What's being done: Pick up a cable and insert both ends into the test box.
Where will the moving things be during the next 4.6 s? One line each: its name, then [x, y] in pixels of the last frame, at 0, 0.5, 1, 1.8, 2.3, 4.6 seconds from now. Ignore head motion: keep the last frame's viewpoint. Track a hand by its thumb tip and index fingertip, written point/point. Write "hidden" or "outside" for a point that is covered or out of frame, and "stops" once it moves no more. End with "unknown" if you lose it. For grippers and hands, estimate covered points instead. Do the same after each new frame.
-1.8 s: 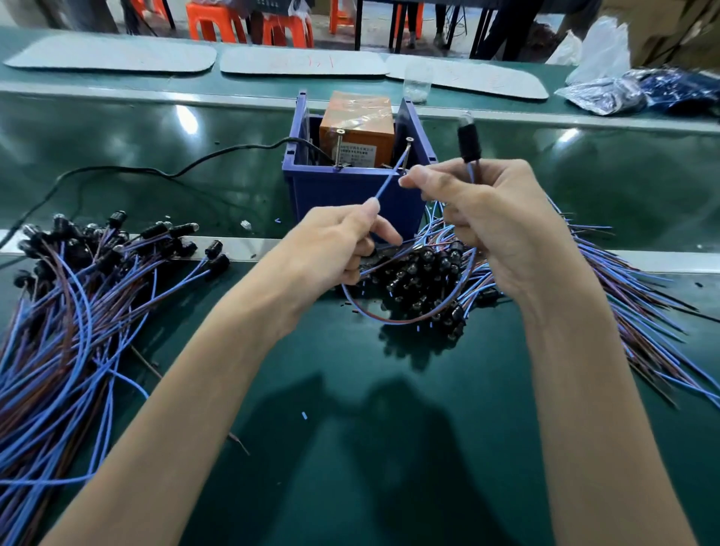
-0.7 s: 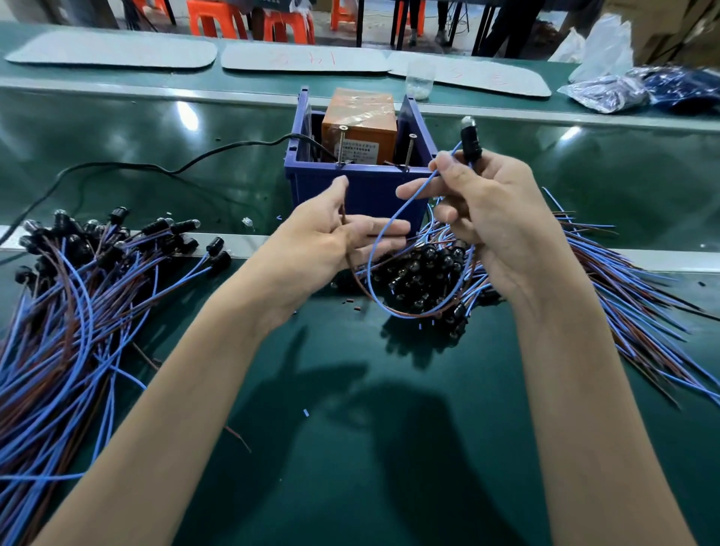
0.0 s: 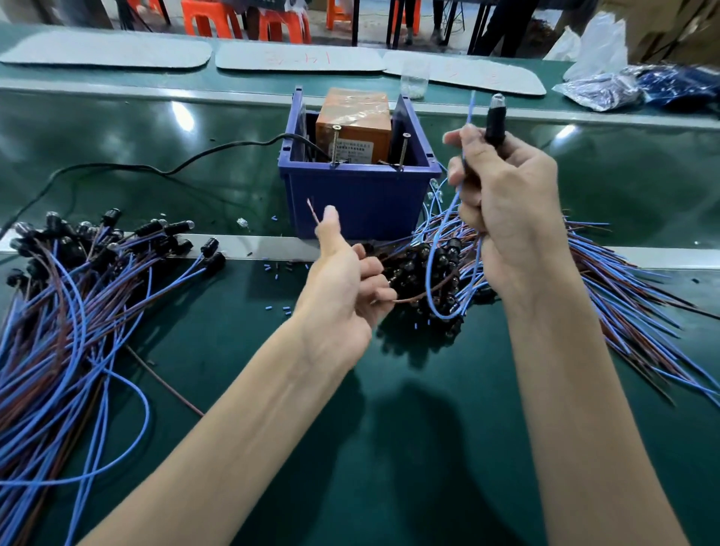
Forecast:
blue-brown cable with black bulb socket: [495, 124] [481, 139] [478, 142] [443, 167] [441, 166] [535, 134]
left hand: [331, 202]/[359, 251] [344, 200]/[348, 170] [318, 209]/[326, 169] [323, 206]/[320, 182] [324, 207]/[322, 183] [224, 278]/[215, 259]
right hand: [461, 133]/[444, 141] [455, 174]/[444, 157] [449, 168]/[444, 157] [427, 188]/[417, 170] [424, 188]/[411, 182] [533, 135]/[527, 113]

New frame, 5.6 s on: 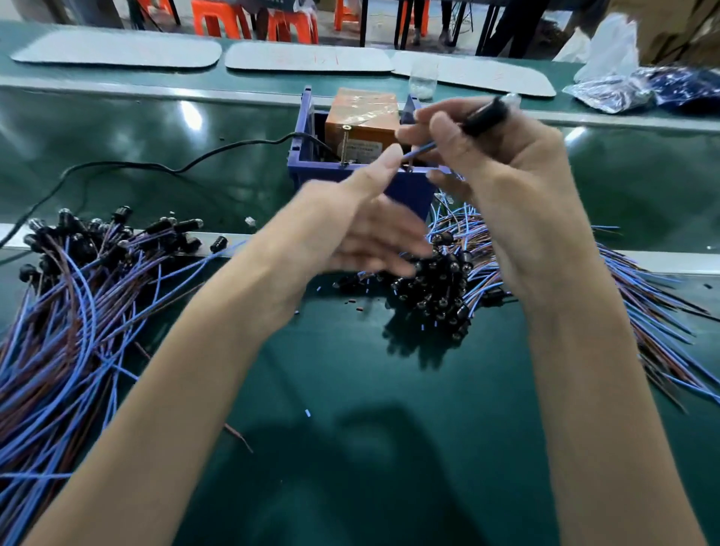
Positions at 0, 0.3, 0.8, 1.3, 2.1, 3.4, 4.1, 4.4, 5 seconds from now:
blue-brown cable with black bulb socket: [485, 117] [537, 86] [501, 134] [457, 171] [478, 168] [494, 162] [495, 172] [479, 182] [475, 182]
left hand: [391, 150]/[423, 227] [263, 187]/[327, 177] [385, 187]/[392, 231] [407, 215]/[406, 263] [405, 222]/[386, 266] [304, 193]/[288, 140] [296, 193]/[304, 177] [307, 198]/[318, 181] [299, 198]/[319, 183]
right hand: [430, 124]/[423, 118] [486, 92]/[457, 108] [443, 148]/[438, 160] [406, 183]/[400, 187] [412, 189]/[421, 189] [460, 167]/[452, 139] [463, 177]/[450, 159] [447, 185]/[434, 172] [445, 183]/[430, 169]

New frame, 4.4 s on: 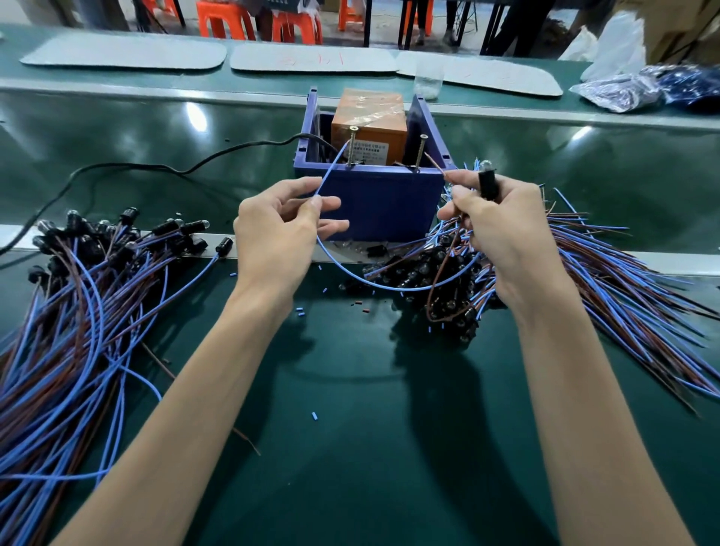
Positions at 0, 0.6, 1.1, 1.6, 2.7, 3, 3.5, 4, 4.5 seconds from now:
left hand: [314, 199]/[325, 183] [306, 200]/[326, 185] [302, 202]/[329, 189] [299, 208]/[326, 194] [309, 210]/[337, 200] stops
right hand: [454, 186]/[441, 173] [453, 184]/[437, 170] [455, 191]/[437, 174] [456, 193]/[437, 174] [462, 191]/[453, 185] [456, 185]/[441, 169] [444, 196]/[439, 212] [441, 196]/[432, 208] [457, 189]/[446, 184]

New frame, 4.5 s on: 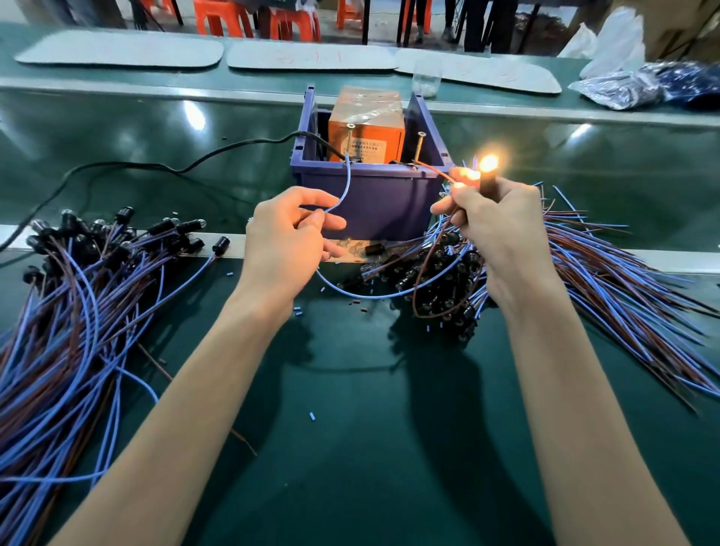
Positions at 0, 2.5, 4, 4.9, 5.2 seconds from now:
blue-brown cable with black bulb socket: [488, 181] [559, 170] hidden hidden hidden
blue-brown cable with black bulb socket: [221, 245] [219, 247] [564, 115] [469, 169] [485, 176]
left hand: [310, 211]/[338, 201] [232, 280]/[214, 266] [238, 154]/[280, 158] [402, 209]/[421, 242] [373, 202]/[401, 220]
right hand: [455, 186]/[444, 182] [553, 152]/[550, 158] [488, 117]/[487, 151] [411, 191]/[425, 204] [425, 196]/[442, 198]

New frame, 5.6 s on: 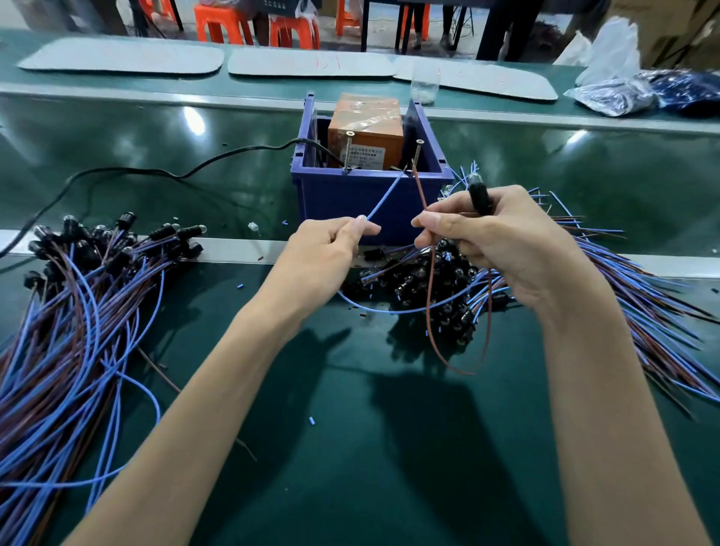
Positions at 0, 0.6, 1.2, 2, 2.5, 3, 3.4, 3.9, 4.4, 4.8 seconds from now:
blue-brown cable with black bulb socket: [479, 196] [473, 197] [477, 192] [494, 184] [476, 189] [476, 189] [494, 180] [555, 170] [618, 160] [493, 242]
left hand: [358, 213]/[385, 229] [329, 217]/[359, 220] [330, 209]/[353, 219] [316, 188]/[331, 183] [320, 195]/[337, 178] [322, 196]/[339, 179] [287, 199]/[308, 191] [223, 255]/[199, 241] [202, 264]/[186, 232] [193, 259]/[185, 242]
right hand: [419, 218]/[417, 225] [437, 212]/[418, 219] [444, 209]/[422, 205] [460, 192]/[443, 180] [440, 201]/[435, 206] [443, 203]/[433, 204] [451, 160]/[437, 217] unknown

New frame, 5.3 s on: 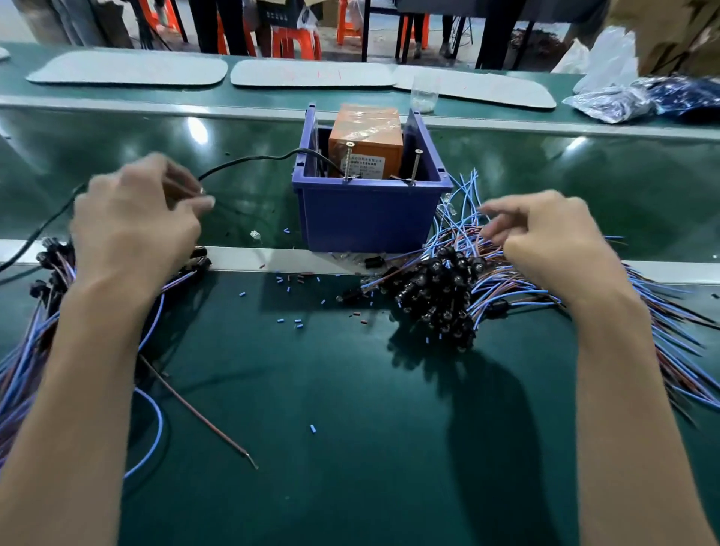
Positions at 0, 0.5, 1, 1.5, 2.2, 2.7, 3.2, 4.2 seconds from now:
blue-brown cable with black bulb socket: [193, 191] [457, 167] [588, 93] [482, 150] [526, 128] [494, 139] [478, 173] [462, 168]
left hand: [214, 194]/[202, 188] [384, 137]/[399, 189] [221, 175]/[253, 176] [414, 245]/[406, 205] [401, 231]/[419, 211] [358, 202]/[380, 211] [330, 211]/[335, 204] [331, 209]/[335, 202]
right hand: [517, 236]/[469, 208] [408, 188]/[398, 196] [538, 103]/[521, 143] [416, 181]/[413, 201] [466, 148]/[466, 157] [443, 163]/[424, 169] [444, 195]/[432, 189] [434, 195]/[426, 212]

